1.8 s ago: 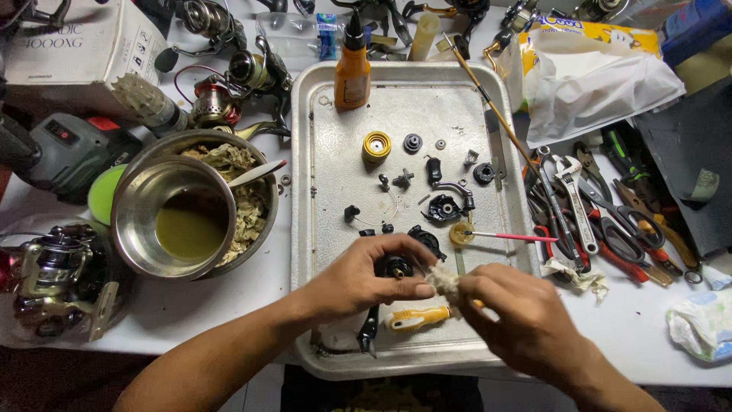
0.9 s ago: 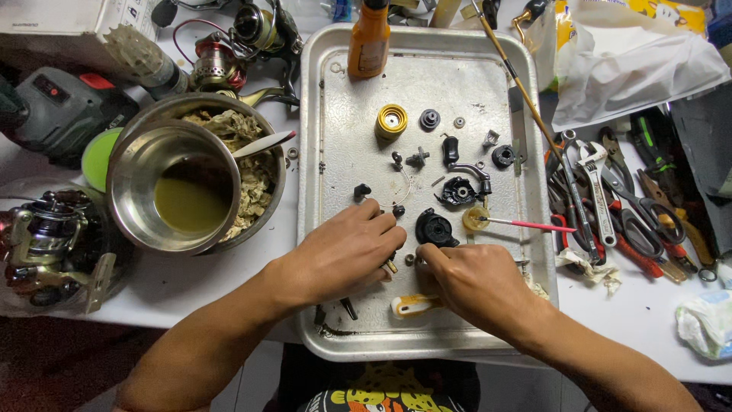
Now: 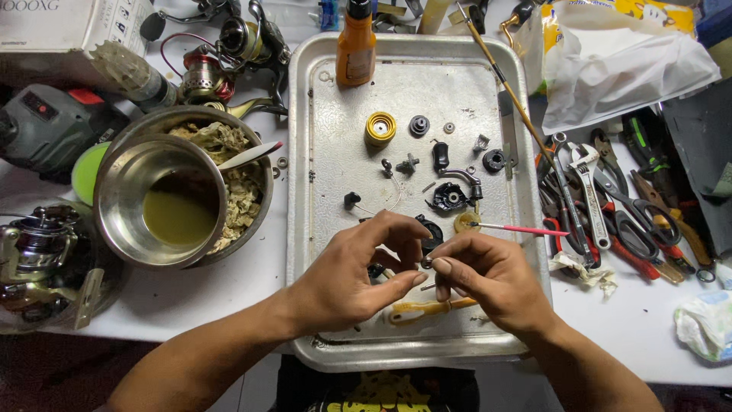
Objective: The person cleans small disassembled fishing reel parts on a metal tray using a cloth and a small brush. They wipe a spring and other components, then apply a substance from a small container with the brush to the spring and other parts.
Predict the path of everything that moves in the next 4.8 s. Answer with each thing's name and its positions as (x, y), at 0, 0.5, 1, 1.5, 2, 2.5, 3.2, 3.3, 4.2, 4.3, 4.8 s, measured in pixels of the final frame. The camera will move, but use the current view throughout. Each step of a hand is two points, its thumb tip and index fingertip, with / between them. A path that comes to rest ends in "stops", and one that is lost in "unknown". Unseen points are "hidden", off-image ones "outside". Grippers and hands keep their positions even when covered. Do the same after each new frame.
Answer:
small metal bearing: (427, 263) (404, 262) (399, 251) (409, 258) (419, 266) (432, 279) (432, 287) stops
left hand: (421, 277)/(428, 232) (404, 271)/(408, 213) (396, 257)/(396, 201) (404, 263)/(404, 213) (414, 272)/(408, 215) (426, 284)/(426, 266) (426, 286)/(424, 254) (426, 287)/(421, 251) (429, 287)/(422, 243) stops
right hand: (439, 264)/(430, 261) (437, 312)/(427, 278) (451, 318)/(450, 267) (440, 334)/(424, 257) (435, 276)/(445, 250) (440, 286)/(428, 279) (439, 283)/(432, 288) (443, 276)/(431, 288) (445, 281)/(433, 285) (446, 287)/(434, 286) (446, 278)/(436, 293)

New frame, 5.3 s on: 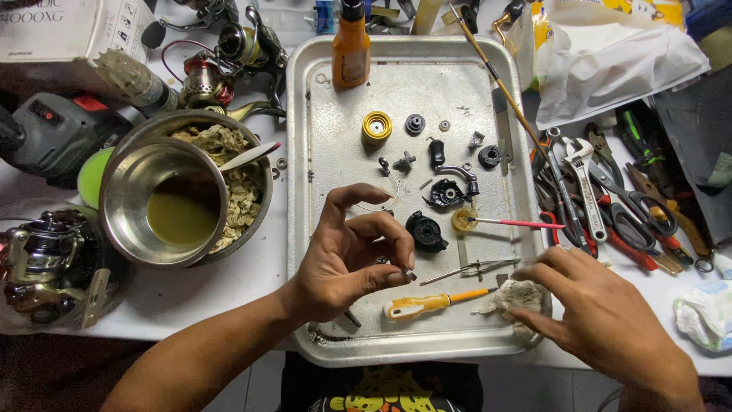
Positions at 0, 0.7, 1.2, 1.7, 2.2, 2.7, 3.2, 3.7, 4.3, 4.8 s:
crumpled white cloth: (517, 301) (439, 285) (440, 285) (435, 243) (418, 281) (429, 250) (439, 257) (435, 275) (420, 270) (422, 258)
small metal bearing: (411, 275) (418, 286) (423, 294) hidden hidden hidden hidden hidden hidden hidden
left hand: (404, 278)/(384, 201) (418, 290)/(408, 262) (414, 291)/(408, 269) (414, 255)/(398, 236) (412, 256)/(405, 256) (417, 257)/(414, 229) (425, 280)/(412, 225) (422, 270)/(417, 255) (412, 265)/(408, 247) (422, 262)/(421, 238)
right hand: (510, 316)/(519, 277) (452, 297)/(446, 281) (439, 284)/(427, 292) (444, 248)/(424, 235) (419, 263)/(412, 241) (437, 252)/(431, 226) (434, 255)/(438, 241) (441, 278)/(446, 253) (426, 271)/(425, 254) (442, 252)/(434, 240)

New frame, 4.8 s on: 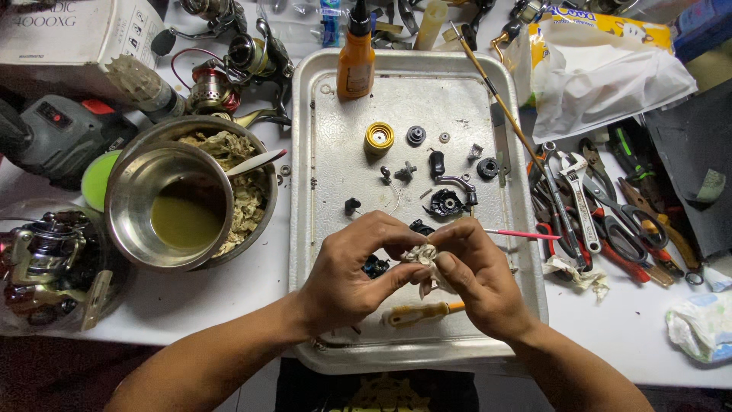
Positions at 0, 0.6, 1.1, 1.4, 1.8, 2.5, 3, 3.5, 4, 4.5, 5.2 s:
crumpled white cloth: (426, 263) (430, 259) (428, 263) (431, 266) (424, 270) (425, 267) (427, 271) (496, 248) (495, 311) (508, 346) (508, 346)
small metal bearing: hidden hidden hidden hidden hidden hidden hidden (400, 217) (393, 211) (410, 251) (414, 273)
small flat metal blade: hidden hidden hidden hidden hidden hidden hidden (461, 263) (461, 263) (463, 271) (485, 269)
left hand: (425, 268)/(424, 244) (421, 266)/(428, 253) (404, 259)/(427, 260) (420, 263)/(425, 245) (418, 262)/(416, 252) (417, 259)/(422, 246) (418, 262)/(426, 250) (392, 224)/(398, 211) (389, 221)/(388, 204) (410, 258)/(407, 244) (414, 279)/(408, 267)
right hand: (443, 259)/(435, 247) (440, 251)/(434, 245) (429, 253)/(425, 257) (438, 255)/(436, 260) (433, 257)/(425, 257) (432, 267)/(433, 258) (436, 275)/(435, 260) (505, 267)/(501, 226) (507, 322)/(515, 319) (477, 264)/(465, 260) (495, 280)/(493, 270)

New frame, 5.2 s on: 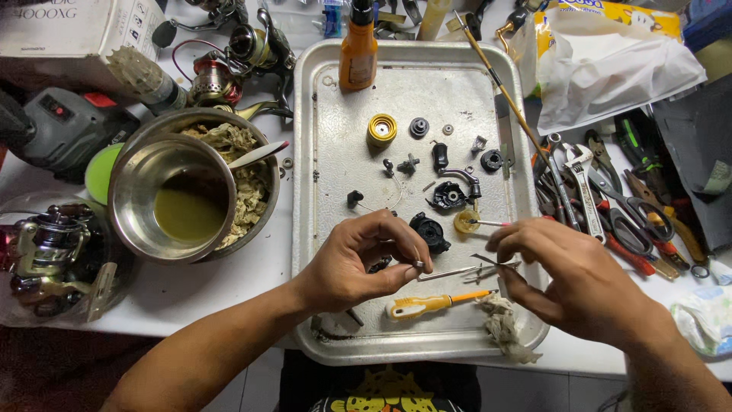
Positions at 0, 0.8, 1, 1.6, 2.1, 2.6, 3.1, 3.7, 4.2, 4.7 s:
small metal bearing: (419, 264) (420, 266) (421, 269) (418, 269) (421, 259) (427, 264) (427, 261) (430, 266) (432, 271) (429, 262)
small flat metal blade: (489, 261) (427, 264) (428, 266) (426, 263) (437, 258) (435, 265) (438, 261) (437, 267) (437, 271) (435, 262)
left hand: (418, 271)/(412, 259) (422, 269)/(422, 257) (423, 272)/(423, 260) (425, 272)/(422, 262) (420, 262)/(416, 252) (430, 272)/(425, 259) (427, 267)/(423, 254) (428, 266)/(426, 260) (430, 272)/(428, 267) (426, 263)/(424, 258)
right hand: (499, 272)/(498, 263) (431, 266)/(434, 272) (429, 264)/(429, 278) (426, 266)/(427, 280) (441, 256)/(436, 273) (431, 269)/(433, 283) (441, 258)/(433, 274) (442, 266)/(440, 281) (430, 269)/(431, 285) (433, 261)/(430, 282)

